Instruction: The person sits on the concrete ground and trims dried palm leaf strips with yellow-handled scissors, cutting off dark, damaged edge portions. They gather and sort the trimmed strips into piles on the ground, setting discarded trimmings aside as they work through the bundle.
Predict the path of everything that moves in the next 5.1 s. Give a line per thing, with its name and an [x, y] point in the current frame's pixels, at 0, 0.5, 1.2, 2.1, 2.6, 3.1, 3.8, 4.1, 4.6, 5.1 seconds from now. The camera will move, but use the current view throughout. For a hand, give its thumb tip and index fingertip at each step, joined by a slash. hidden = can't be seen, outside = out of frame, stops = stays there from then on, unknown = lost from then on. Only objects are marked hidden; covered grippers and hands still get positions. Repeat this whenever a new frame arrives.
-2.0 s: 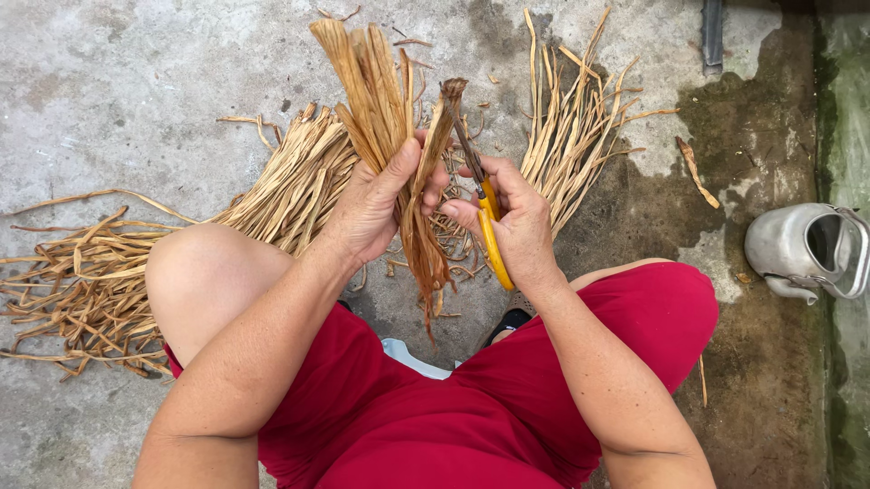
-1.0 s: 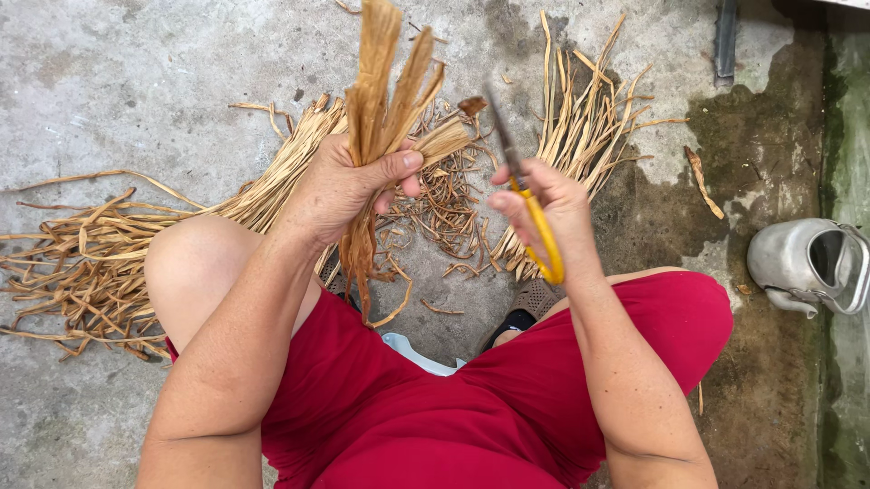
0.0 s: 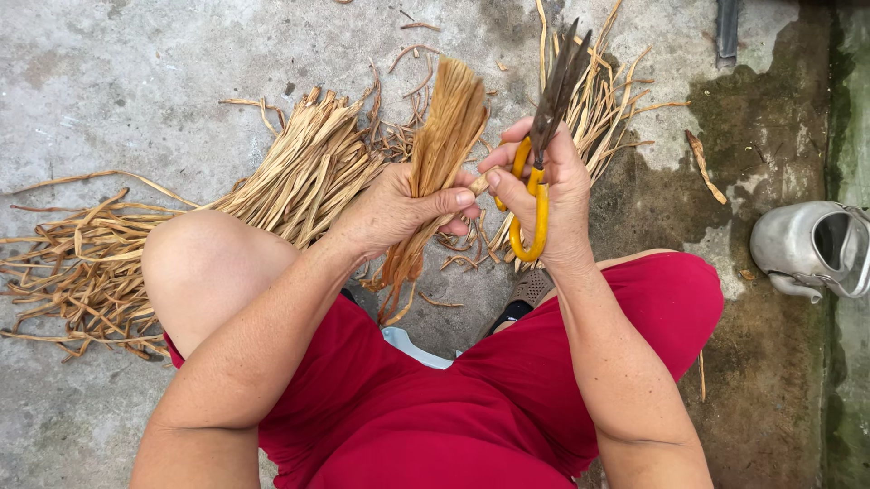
yellow-handled scissors: [538, 152] [538, 157] [501, 202] [509, 217] [516, 216] [511, 206] [557, 148] [559, 144] [568, 153] [543, 159]
bundle of dried palm leaf strips: [430, 179] [419, 174] [389, 171] [390, 204] [375, 180] [377, 175] [448, 199] [451, 202] [442, 193] [440, 190]
left hand: [463, 195]/[473, 187] [446, 163]/[477, 183] [420, 167]/[442, 167] [424, 215]/[448, 226] [406, 183]/[432, 171] [408, 181]/[425, 174] [477, 223]/[467, 199] [459, 186]/[478, 191] [463, 187]/[481, 186] [466, 199]/[474, 175]
right hand: [487, 171]/[509, 133] [495, 168]/[513, 128] [465, 229]/[477, 176] [473, 246]/[483, 184] [474, 247]/[493, 176] [476, 226]/[493, 194] [504, 164]/[530, 127] [514, 171]/[529, 130] [517, 181]/[535, 135] [499, 174]/[521, 129]

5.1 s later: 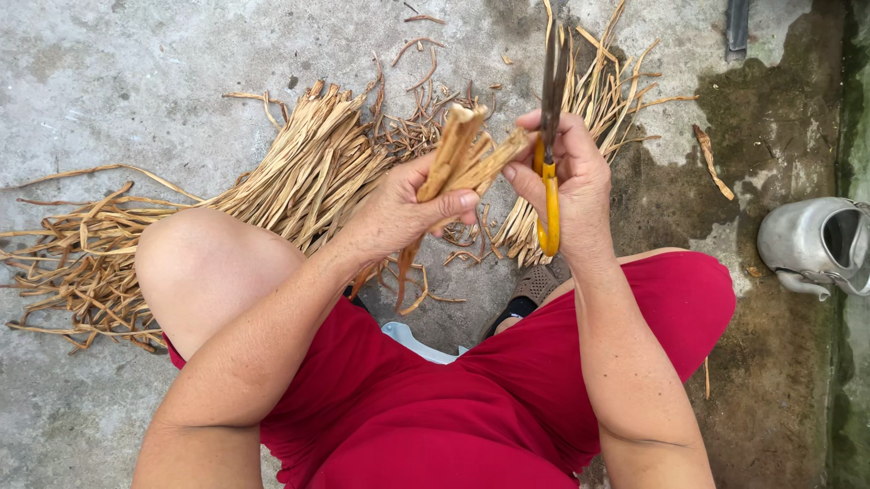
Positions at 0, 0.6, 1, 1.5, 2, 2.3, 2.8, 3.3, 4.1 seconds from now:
yellow-handled scissors: [548, 152] [522, 189] [517, 187] [572, 145] [523, 175] [499, 160] [574, 136] [490, 187] [474, 191]
bundle of dried palm leaf strips: [443, 183] [408, 154] [406, 154] [399, 156] [436, 164] [454, 165] [445, 185] [418, 167] [421, 165]
left hand: [470, 193]/[478, 169] [444, 168]/[441, 143] [439, 166]/[439, 148] [434, 168]/[435, 157] [468, 179]/[464, 156] [478, 188]/[465, 150] [466, 192]/[479, 173] [441, 154]/[439, 138] [442, 156]/[441, 144]
right hand: [504, 168]/[526, 122] [483, 213]/[501, 156] [480, 211]/[501, 162] [525, 154]/[535, 138] [482, 185]/[506, 142] [463, 174]/[485, 135] [527, 153]/[548, 106] [450, 205]/[479, 145] [431, 200]/[467, 154]

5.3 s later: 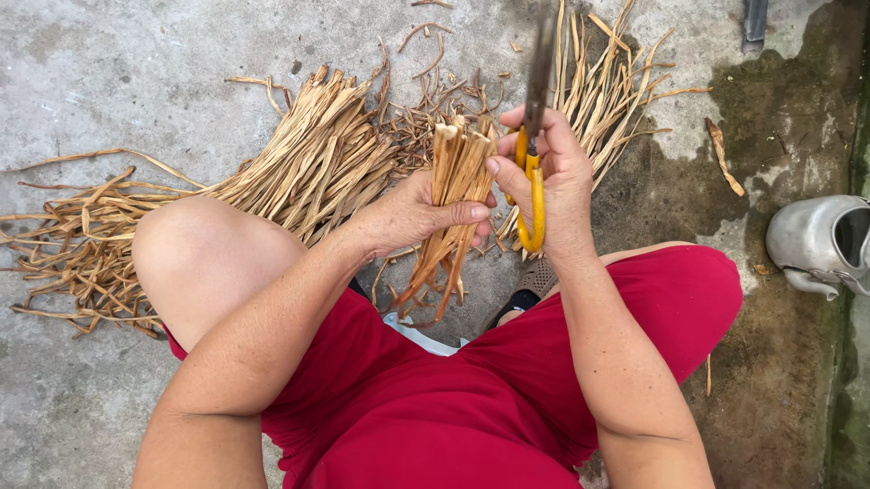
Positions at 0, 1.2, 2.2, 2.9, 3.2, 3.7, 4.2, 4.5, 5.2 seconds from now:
yellow-handled scissors: [531, 147] [519, 156] [511, 179] [487, 183] [503, 168] [540, 147] [549, 145] [589, 140] [556, 158]
bundle of dried palm leaf strips: [454, 204] [463, 166] [431, 157] [434, 163] [439, 166] [439, 167] [466, 176] [462, 174] [430, 161]
left hand: [481, 207]/[488, 204] [486, 184]/[464, 156] [456, 140]/[457, 126] [459, 139]/[457, 128] [463, 141]/[468, 128] [470, 145]/[479, 140] [499, 200]/[498, 169] [497, 205]/[497, 166] [471, 153]/[467, 135]
right hand: [489, 162]/[511, 119] [478, 170]/[507, 128] [462, 195]/[500, 125] [446, 196]/[475, 148] [467, 181]/[483, 149] [496, 158]/[527, 120] [501, 156]/[534, 112] [529, 153]/[565, 114] [497, 168]/[540, 116]

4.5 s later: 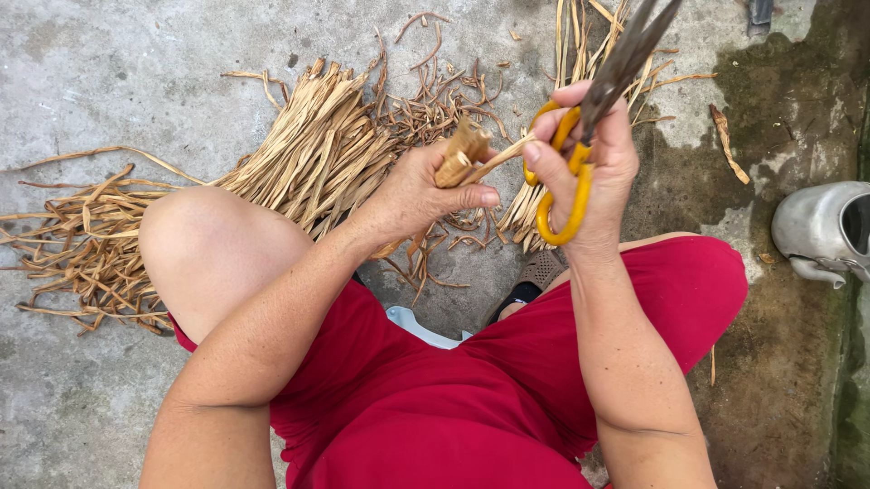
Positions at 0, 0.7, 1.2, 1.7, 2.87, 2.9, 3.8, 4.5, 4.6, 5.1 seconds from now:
yellow-handled scissors: [585, 129] [551, 148] [484, 186] [499, 166] [516, 172] [511, 178] [526, 171] [632, 111] [666, 109] [504, 184]
bundle of dried palm leaf strips: [457, 166] [424, 153] [422, 150] [430, 152] [439, 166] [436, 166] [440, 163] [525, 143] [529, 136] [396, 117]
left hand: [493, 197]/[492, 157] [465, 144]/[461, 125] [456, 133]/[448, 122] [466, 134]/[461, 123] [475, 179]/[459, 158] [474, 180]/[459, 156] [475, 181]/[468, 157] [493, 176]/[480, 110] [483, 159]/[485, 149] [388, 50]/[397, 38]
right hand: [524, 143]/[560, 103] [491, 159]/[535, 105] [434, 206]/[483, 134] [460, 183]/[479, 145] [497, 183]/[506, 121] [495, 187]/[503, 125] [485, 190]/[500, 127] [576, 103]/[614, 69] [606, 96]/[652, 71] [470, 198]/[484, 162]

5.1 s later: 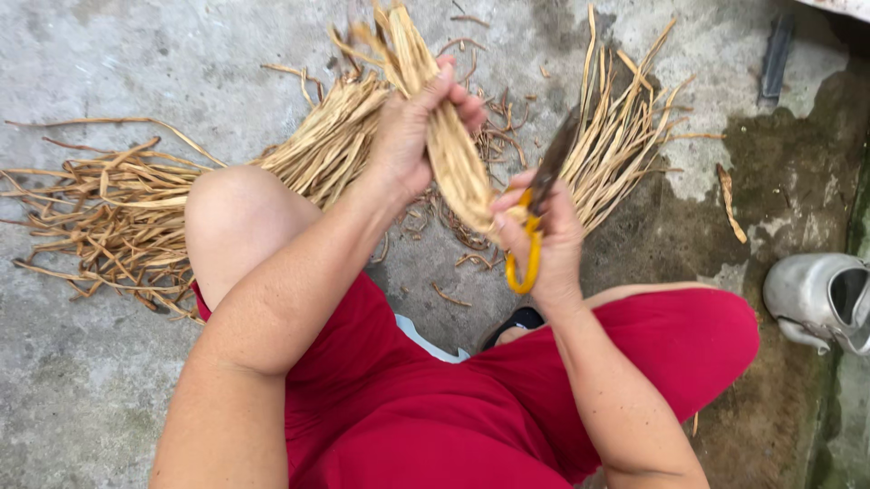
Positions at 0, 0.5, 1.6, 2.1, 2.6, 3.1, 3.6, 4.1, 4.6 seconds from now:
yellow-handled scissors: [534, 206] [454, 270] [529, 202] [529, 206] [555, 202] [551, 211] [552, 203] [543, 211] [542, 208]
bundle of dried palm leaf strips: [440, 129] [377, 103] [431, 100] [436, 110] [434, 106] [434, 124] [418, 122] [409, 114] [417, 131]
left hand: [445, 67]/[451, 58] outside [467, 103]/[472, 89] [476, 118]/[473, 98] [466, 102]/[471, 105] [469, 131]/[473, 151] [440, 125]/[452, 151] [425, 108]/[442, 143] [438, 137]/[448, 167]
right hand: [500, 214]/[519, 183] [443, 287]/[431, 255] [496, 224]/[526, 169] [492, 225]/[522, 169] [513, 210]/[536, 172] [506, 222]/[532, 174] [526, 213]/[532, 185] [510, 223]/[520, 193] [512, 220]/[520, 188]

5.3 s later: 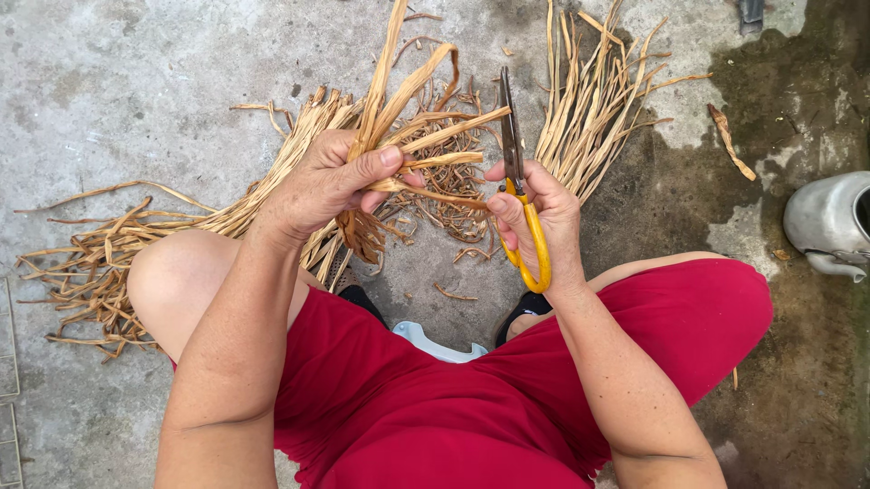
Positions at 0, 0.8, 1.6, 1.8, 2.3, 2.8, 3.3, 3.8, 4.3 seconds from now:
yellow-handled scissors: [517, 187] [508, 201] [513, 179] [473, 205] [525, 176] [524, 177] [504, 182] [531, 159] [469, 210]
bundle of dried palm leaf strips: [372, 152] [246, 134] [291, 166] [299, 177] [342, 198] [344, 200] [335, 202] [306, 173] [245, 138]
left hand: [398, 152]/[416, 179] [222, 106]/[264, 143] [289, 169]/[315, 186] [304, 189]/[330, 203] [345, 223]/[356, 246] [351, 228]/[361, 254] [341, 235]/[353, 259] [313, 180]/[331, 206] [197, 73]/[255, 102]
right hand: [489, 197]/[489, 176] [487, 211]/[480, 185] [509, 178]/[480, 179] [483, 218]/[441, 203] [501, 188]/[495, 152] [507, 200]/[492, 168] [494, 191]/[474, 168] [528, 155]/[501, 157] [460, 214]/[445, 199]

